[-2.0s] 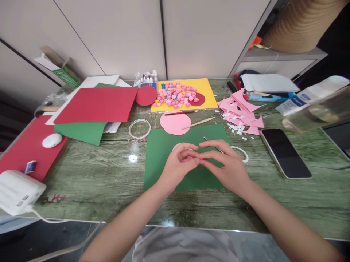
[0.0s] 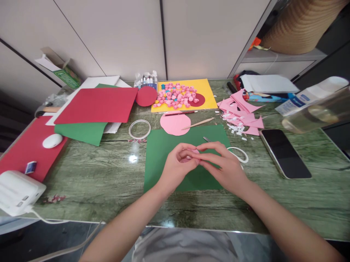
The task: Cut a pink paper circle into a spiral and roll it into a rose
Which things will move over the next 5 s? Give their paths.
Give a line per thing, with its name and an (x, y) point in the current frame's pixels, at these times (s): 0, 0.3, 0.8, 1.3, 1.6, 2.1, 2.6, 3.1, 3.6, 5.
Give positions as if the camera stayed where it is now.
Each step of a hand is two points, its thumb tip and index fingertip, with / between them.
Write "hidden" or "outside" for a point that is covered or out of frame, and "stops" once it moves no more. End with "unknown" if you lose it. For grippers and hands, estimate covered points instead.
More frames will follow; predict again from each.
right hand: (202, 159)/(193, 157) (202, 158)/(198, 158) (202, 158)/(206, 164) (202, 158)/(196, 157) (203, 158)/(193, 155) (202, 158)/(205, 162) (202, 159)/(199, 159) (202, 158)/(200, 158) (202, 159)/(203, 161) (202, 159)/(194, 157)

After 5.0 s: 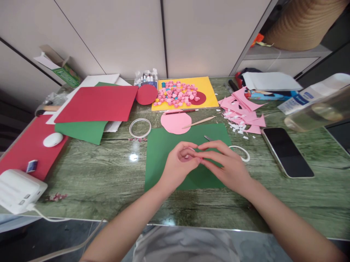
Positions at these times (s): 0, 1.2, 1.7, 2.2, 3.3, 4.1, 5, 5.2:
right hand: (203, 158)/(195, 156) (203, 157)/(196, 156) (203, 157)/(203, 160) (202, 157)/(203, 159) (203, 157)/(203, 159) (203, 158)/(207, 163) (202, 157)/(200, 158) (203, 158)/(207, 162)

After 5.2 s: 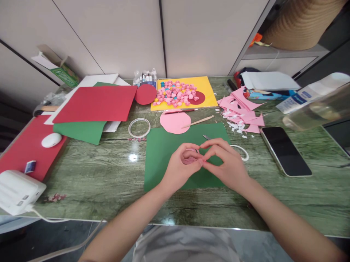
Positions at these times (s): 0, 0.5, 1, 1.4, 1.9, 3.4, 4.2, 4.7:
right hand: (202, 157)/(206, 161) (202, 156)/(201, 156) (202, 157)/(194, 154) (203, 156)/(205, 160) (203, 156)/(198, 156) (202, 156)/(200, 158) (201, 158)/(194, 156) (202, 157)/(205, 161)

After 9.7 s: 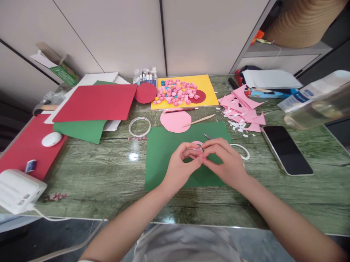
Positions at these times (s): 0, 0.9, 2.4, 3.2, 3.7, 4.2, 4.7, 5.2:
right hand: (202, 155)/(203, 158) (202, 155)/(197, 154) (201, 156)/(201, 156) (202, 157)/(202, 159) (201, 158)/(195, 156) (202, 155)/(201, 156) (202, 157)/(193, 155) (200, 157)/(202, 158)

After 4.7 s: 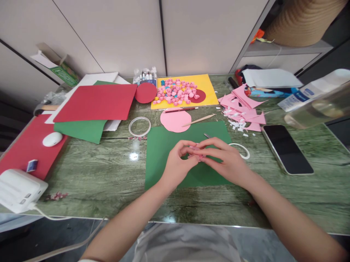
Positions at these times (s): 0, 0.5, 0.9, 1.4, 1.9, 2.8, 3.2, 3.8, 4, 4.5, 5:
right hand: (202, 156)/(193, 155) (200, 156)/(201, 158) (201, 156)/(194, 155) (200, 156)/(205, 158) (202, 156)/(193, 154) (202, 156)/(197, 153) (200, 155)/(200, 155) (201, 156)/(195, 155) (201, 155)/(198, 155) (200, 155)/(202, 155) (202, 154)/(198, 153)

